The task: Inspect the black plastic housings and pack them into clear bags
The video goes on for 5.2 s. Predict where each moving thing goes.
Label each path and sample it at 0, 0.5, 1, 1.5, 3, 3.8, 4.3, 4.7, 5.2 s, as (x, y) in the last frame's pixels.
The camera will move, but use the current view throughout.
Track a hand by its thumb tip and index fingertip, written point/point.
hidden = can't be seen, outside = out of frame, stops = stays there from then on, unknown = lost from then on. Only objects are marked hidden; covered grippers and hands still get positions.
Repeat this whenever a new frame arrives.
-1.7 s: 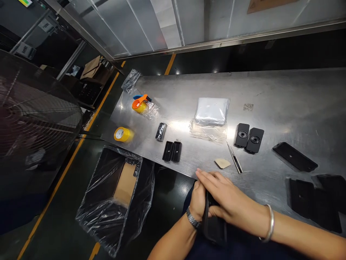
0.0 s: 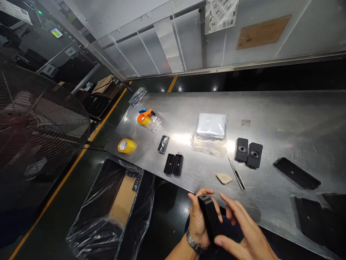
long black plastic housing: (210, 220) (220, 231) (222, 217) (225, 206) (235, 225) (233, 222) (234, 208) (217, 201) (206, 197)
left hand: (190, 190)/(211, 193) (196, 219)/(218, 214) (207, 218)/(228, 200) (217, 210)/(212, 193) (236, 245)/(233, 226) (235, 255)/(231, 215) (226, 249)/(221, 210) (194, 199)/(200, 186) (183, 183)/(189, 177)
right hand: (221, 231)/(223, 196) (224, 247)/(215, 210) (221, 226)/(222, 199) (236, 196)/(223, 185) (255, 231)/(232, 215) (239, 206)/(232, 203) (248, 189)/(244, 188) (233, 194)/(227, 185) (221, 194)/(218, 205)

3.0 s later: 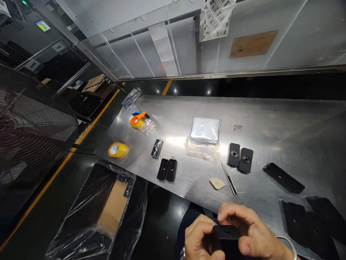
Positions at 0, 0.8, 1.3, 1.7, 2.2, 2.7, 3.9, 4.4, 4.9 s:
long black plastic housing: (227, 242) (226, 237) (227, 220) (211, 212) (201, 207) (197, 188) (201, 181) stops
clear plastic bag: hidden hidden hidden hidden hidden hidden (201, 150) (201, 150) (198, 164)
left hand: outside/(224, 240) outside/(223, 227) outside/(213, 223) (186, 211)/(192, 196) (176, 193)/(182, 185) (185, 187)/(185, 182) (195, 183)/(195, 184) (199, 155)/(202, 158) (196, 159)/(198, 160)
right hand: (246, 249)/(224, 228) (231, 217)/(224, 214) (239, 199)/(236, 196) (225, 203)/(220, 193) (214, 203)/(210, 214) (209, 186)/(211, 181) (202, 156)/(203, 155) (203, 156)/(202, 157) (207, 165)/(210, 159)

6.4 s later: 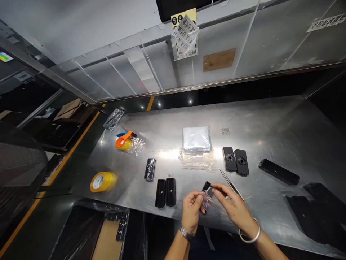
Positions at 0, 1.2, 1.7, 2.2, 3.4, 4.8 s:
clear plastic bag: (207, 199) (202, 185) (199, 178) (208, 177) (188, 180) (183, 176)
left hand: (202, 194)/(205, 194) (198, 187)/(195, 182) (194, 175)/(197, 177) (199, 178)/(203, 183) (190, 185)/(192, 185) (190, 187)/(191, 182)
right hand: (215, 191)/(211, 190) (204, 186)/(203, 190) (208, 181)/(207, 180) (211, 177)/(211, 165) (204, 203)/(207, 208) (204, 203)/(205, 199)

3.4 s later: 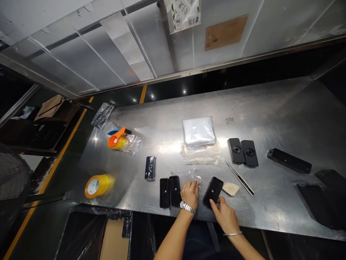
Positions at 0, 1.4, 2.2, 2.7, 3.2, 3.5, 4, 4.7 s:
long black plastic housing: (213, 192) (209, 197) (206, 195) (206, 195) (207, 194) (207, 196) (217, 217) (221, 226)
clear plastic bag: (194, 178) (188, 174) (189, 173) (194, 173) (197, 171) (198, 174) (211, 188) (223, 199)
left hand: (197, 183)/(199, 182) (196, 185)/(197, 180) (194, 180)/(195, 187) (193, 179)/(197, 185) (196, 178)/(199, 182) (198, 180)/(200, 183) (210, 199)/(212, 202) (214, 205)/(214, 208)
right hand: (214, 201)/(216, 206) (214, 202)/(213, 196) (209, 198)/(210, 196) (211, 198)/(209, 196) (210, 198)/(209, 196) (215, 197)/(212, 192) (221, 196)/(217, 192) (231, 212)/(227, 215)

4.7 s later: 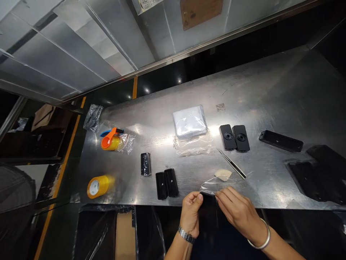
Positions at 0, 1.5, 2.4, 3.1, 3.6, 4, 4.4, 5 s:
long black plastic housing: (209, 212) (211, 225) (209, 224) (207, 225) stops
clear plastic bag: (211, 186) (212, 200) (209, 202) (207, 199) (207, 200) (205, 198) (205, 193) (205, 195)
left hand: (202, 193)/(203, 196) (210, 214)/(204, 211) (210, 216)/(204, 215) (200, 208)/(200, 213) (197, 203)/(197, 209) (196, 203)/(201, 205) (197, 203)/(204, 208) (198, 204)/(204, 207)
right hand: (219, 198)/(216, 201) (219, 207)/(219, 212) (215, 210)/(205, 205) (211, 212)/(207, 214) (212, 209)/(205, 208) (214, 206)/(208, 202) (211, 203)/(208, 202) (210, 204)/(209, 207)

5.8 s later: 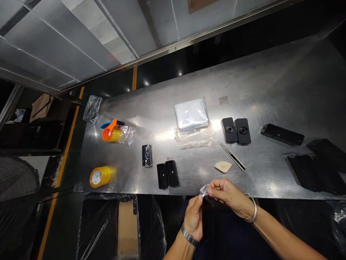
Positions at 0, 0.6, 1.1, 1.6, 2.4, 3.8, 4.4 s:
long black plastic housing: (209, 212) (209, 213) (211, 214) (212, 219) (212, 222) (226, 227) (275, 236)
clear plastic bag: (205, 190) (210, 184) (213, 184) (217, 191) (218, 197) (226, 231) (274, 238)
left hand: (203, 193)/(210, 197) (201, 192)/(209, 195) (201, 193)/(208, 197) (202, 198)/(209, 200) (201, 204)/(206, 215) unknown
right hand: (206, 189)/(212, 196) (218, 197)/(216, 195) (223, 199)/(217, 201) (225, 212)/(220, 215) (213, 210)/(212, 209) (227, 234)/(220, 219) (268, 223)/(261, 224)

